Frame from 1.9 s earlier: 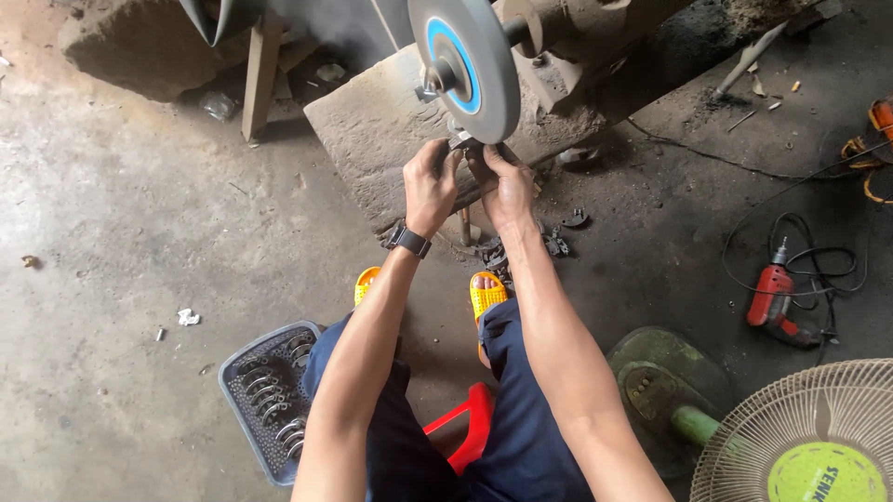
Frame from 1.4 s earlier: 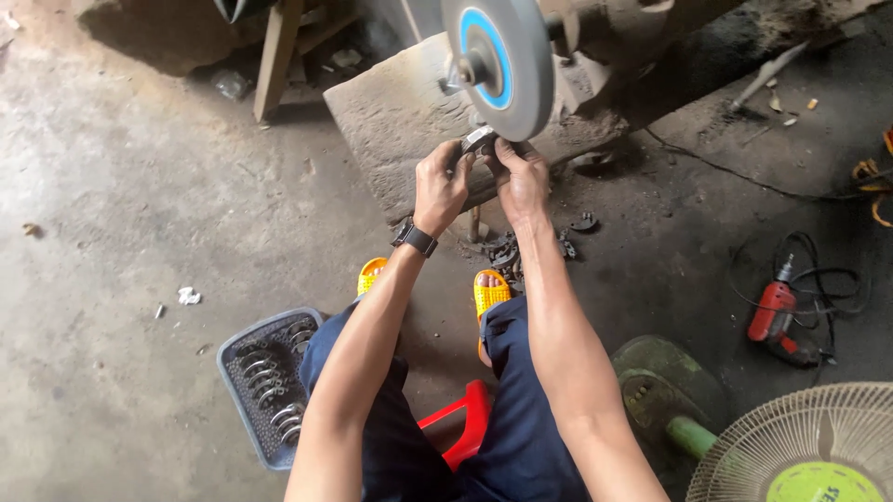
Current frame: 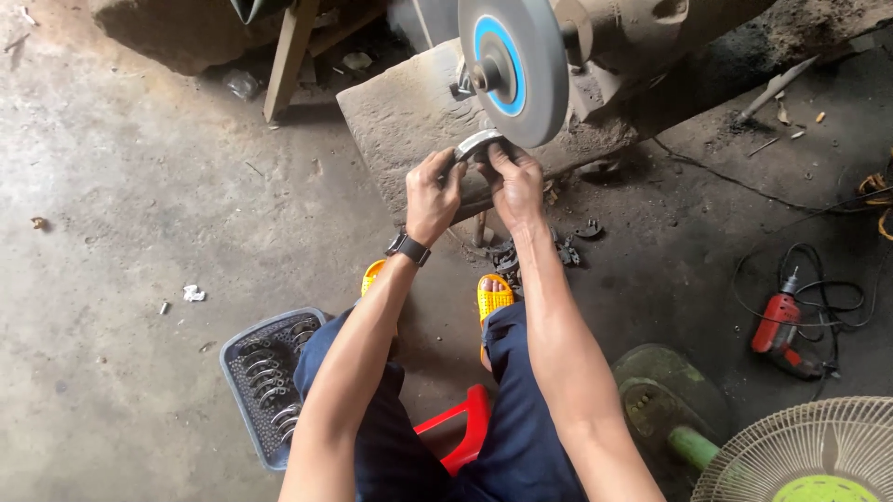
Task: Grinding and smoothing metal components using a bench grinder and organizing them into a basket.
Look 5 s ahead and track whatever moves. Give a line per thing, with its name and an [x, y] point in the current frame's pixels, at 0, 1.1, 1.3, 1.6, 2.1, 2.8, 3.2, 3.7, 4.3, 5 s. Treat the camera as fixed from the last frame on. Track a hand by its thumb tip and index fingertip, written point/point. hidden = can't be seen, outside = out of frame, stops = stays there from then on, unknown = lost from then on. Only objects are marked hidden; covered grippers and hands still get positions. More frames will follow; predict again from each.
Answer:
curved metal brake shoe: [477, 142] [490, 142] [498, 143] [479, 140] [487, 144] [491, 143] [465, 148] [496, 142] [475, 144] [483, 140]
left hand: [461, 162]/[462, 160] [477, 168]/[477, 165] [492, 159]/[491, 155] [467, 163]/[464, 159] [477, 169]/[477, 163] [483, 164]/[483, 155] [451, 172]/[450, 165] [491, 157]/[489, 149] [462, 167]/[458, 160] [474, 161]/[473, 153]
right hand: [491, 142]/[491, 140] [505, 141]/[501, 147] [519, 140]/[517, 141] [494, 141]/[492, 141] [505, 144]/[503, 147] [513, 143]/[509, 145] [479, 150]/[477, 149] [520, 142]/[519, 144] [488, 147]/[489, 147] [501, 140]/[499, 145]

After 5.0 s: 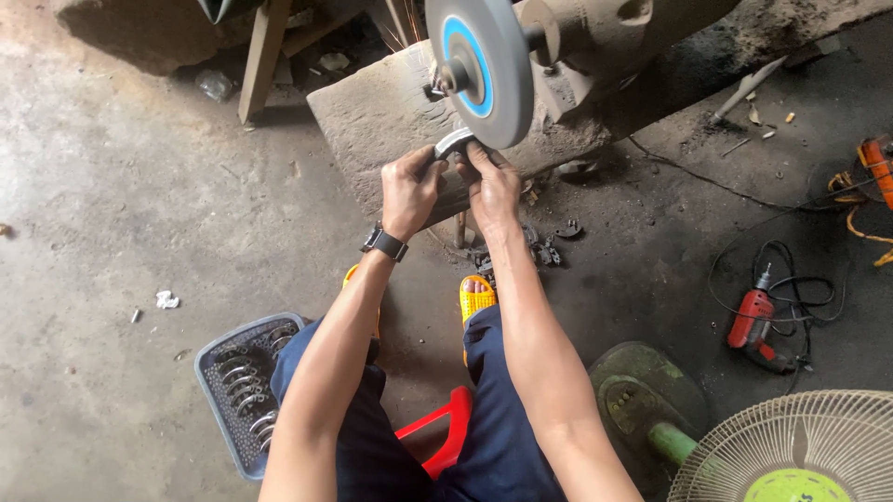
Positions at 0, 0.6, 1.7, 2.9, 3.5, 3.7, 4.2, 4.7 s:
curved metal brake shoe: [453, 141] [450, 149] [486, 149] [482, 150] [466, 157] [462, 178] [458, 349] [336, 434]
left hand: [445, 162]/[444, 154] [431, 170]/[430, 150] [481, 157]/[481, 165] [474, 157]/[470, 141] [449, 180]/[443, 166] [444, 202]/[439, 189] [460, 396]/[461, 363] [356, 478]/[345, 455]
right hand: [472, 141]/[471, 145] [466, 152]/[467, 148] [510, 148]/[512, 151] [503, 157]/[509, 153] [481, 159]/[483, 154] [476, 178]/[477, 174] [463, 323]/[457, 337] [412, 378]/[407, 384]

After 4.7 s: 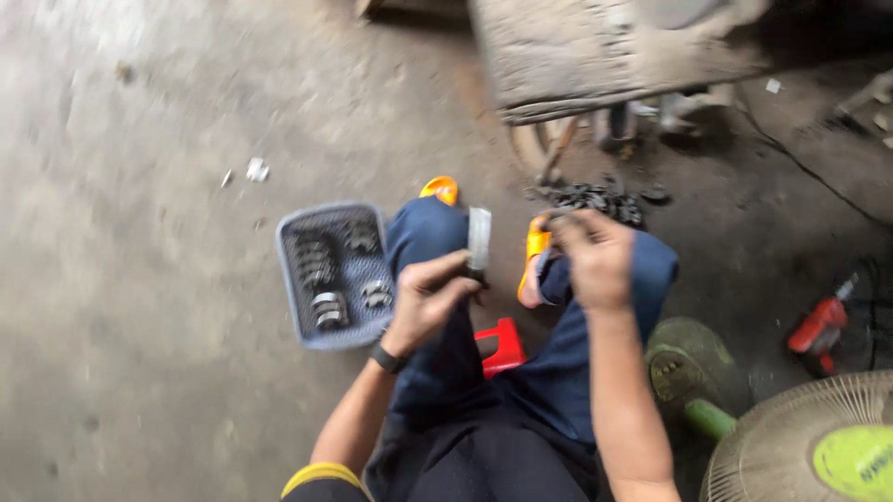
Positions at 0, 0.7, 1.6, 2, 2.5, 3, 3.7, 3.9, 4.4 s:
curved metal brake shoe: [479, 241] [327, 263] hidden hidden hidden hidden hidden hidden hidden
curved metal brake shoe: hidden hidden [336, 232] [351, 187] [586, 178] [584, 165] [565, 201] [587, 198] [638, 60]
small dark curved metal piece: [654, 195] [654, 195] [654, 195] [654, 195] [654, 195] [654, 190] [638, 230] hidden hidden
left hand: [487, 286]/[483, 261] [334, 277]/[331, 269] [336, 246]/[334, 229] [364, 185]/[363, 174] [582, 186]/[593, 171] [599, 186]/[594, 179] [577, 215]/[579, 202] [598, 209]/[603, 195] [631, 76]/[627, 75]
right hand: [547, 219]/[542, 222] [609, 168]/[605, 171] [599, 157]/[596, 159] [687, 212]/[690, 214] [659, 234]/[666, 234] [667, 193]/[660, 184] [644, 239]/[638, 244] [686, 170]/[695, 186] [655, 49]/[658, 45]

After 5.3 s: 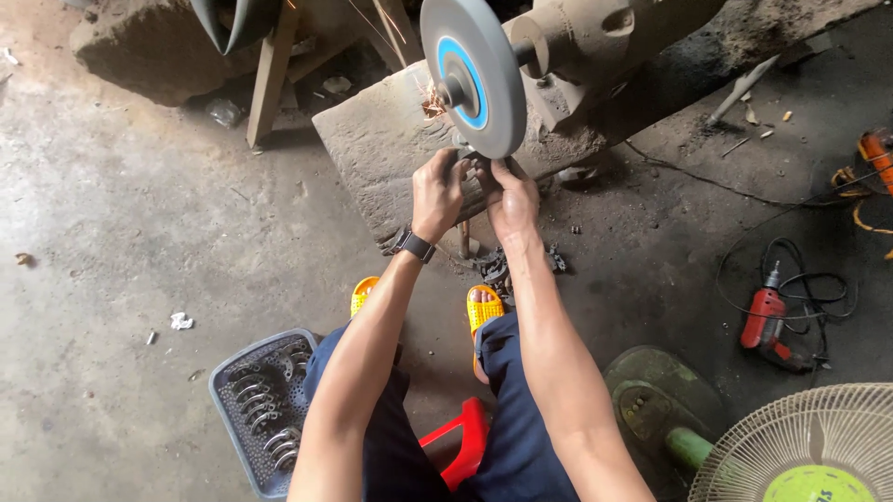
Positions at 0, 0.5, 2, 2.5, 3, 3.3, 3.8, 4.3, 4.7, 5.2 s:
left hand: [467, 158]/[462, 160] [471, 160]/[468, 160] [458, 176]/[448, 185] [459, 182]/[453, 189] [458, 180]/[454, 178] [463, 177]/[460, 167] [454, 170]/[452, 163] [460, 162]/[456, 160] [461, 162]/[455, 157] [446, 171]/[444, 168]
right hand: [494, 155]/[496, 151] [499, 152]/[502, 148] [485, 158]/[492, 151] [483, 155]/[490, 165] [488, 160]/[493, 150] [496, 167]/[502, 163] [485, 162]/[483, 161] [489, 160]/[488, 159] [488, 159]/[488, 157] [475, 156]/[477, 153]

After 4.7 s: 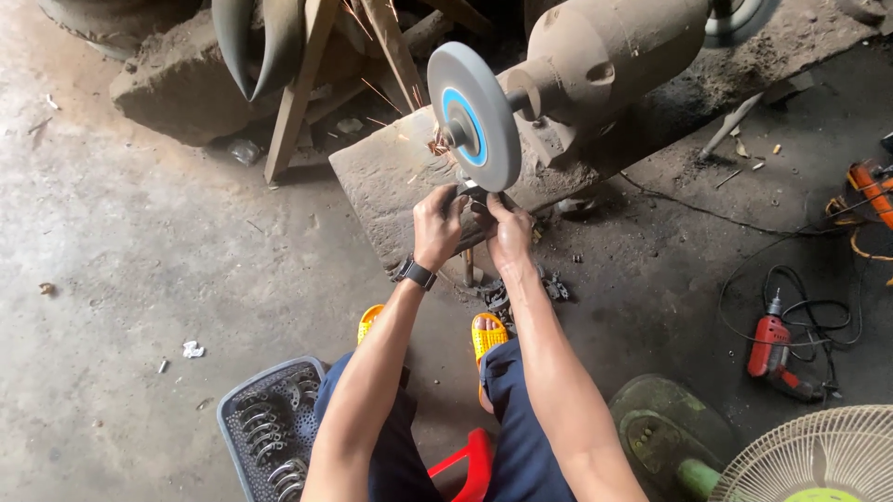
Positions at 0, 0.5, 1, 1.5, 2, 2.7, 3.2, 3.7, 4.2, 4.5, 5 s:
curved metal brake shoe: [472, 188] [461, 190] [448, 191] [481, 196] [474, 191] [456, 197] [457, 192] [461, 194] [459, 194] [442, 195] [452, 189]
left hand: [465, 194]/[460, 189] [452, 202]/[449, 199] [436, 204]/[433, 203] [479, 205]/[476, 204] [470, 198]/[467, 197] [443, 216]/[438, 206] [448, 214]/[449, 208] [456, 211]/[455, 205] [455, 209]/[455, 203] [429, 214]/[426, 206] [442, 211]/[441, 203]
right hand: [490, 191]/[489, 189] [477, 189]/[479, 186] [462, 190]/[461, 189] [500, 187]/[500, 186] [496, 189]/[495, 189] [465, 197]/[464, 193] [470, 188]/[467, 193] [478, 191]/[477, 195] [479, 193]/[479, 197] [453, 196]/[453, 193] [465, 188]/[465, 192]

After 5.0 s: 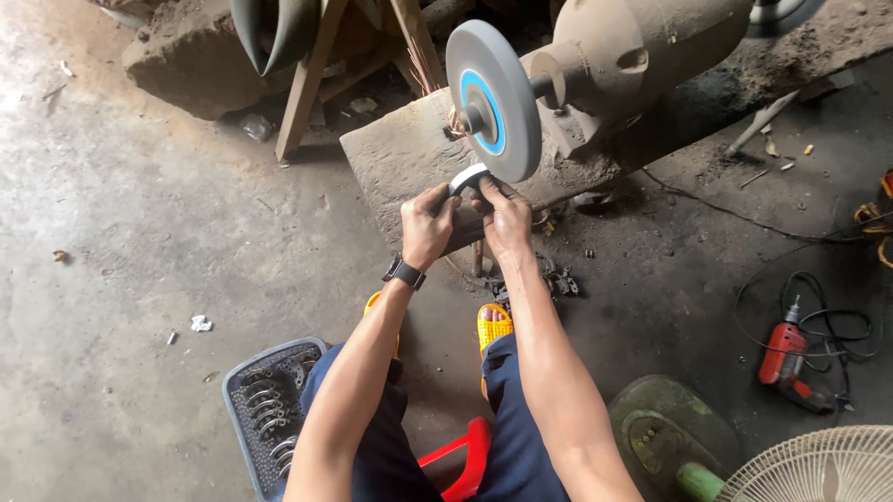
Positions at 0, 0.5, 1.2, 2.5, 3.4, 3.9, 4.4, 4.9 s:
curved metal brake shoe: [467, 177] [466, 176] [471, 182] [481, 192] [484, 188] [478, 180] [471, 176] [483, 179]
left hand: [457, 200]/[456, 192] [454, 198]/[452, 187] [461, 201]/[459, 188] [471, 213]/[464, 217] [471, 206]/[472, 197] [470, 199]/[469, 196] [460, 194]/[459, 190] [477, 193]/[475, 184]
right hand: [482, 177]/[481, 180] [481, 175]/[481, 181] [489, 185]/[489, 185] [493, 194]/[499, 190] [501, 187]/[500, 189] [497, 182]/[494, 185] [490, 177]/[487, 181] [506, 180]/[505, 181]

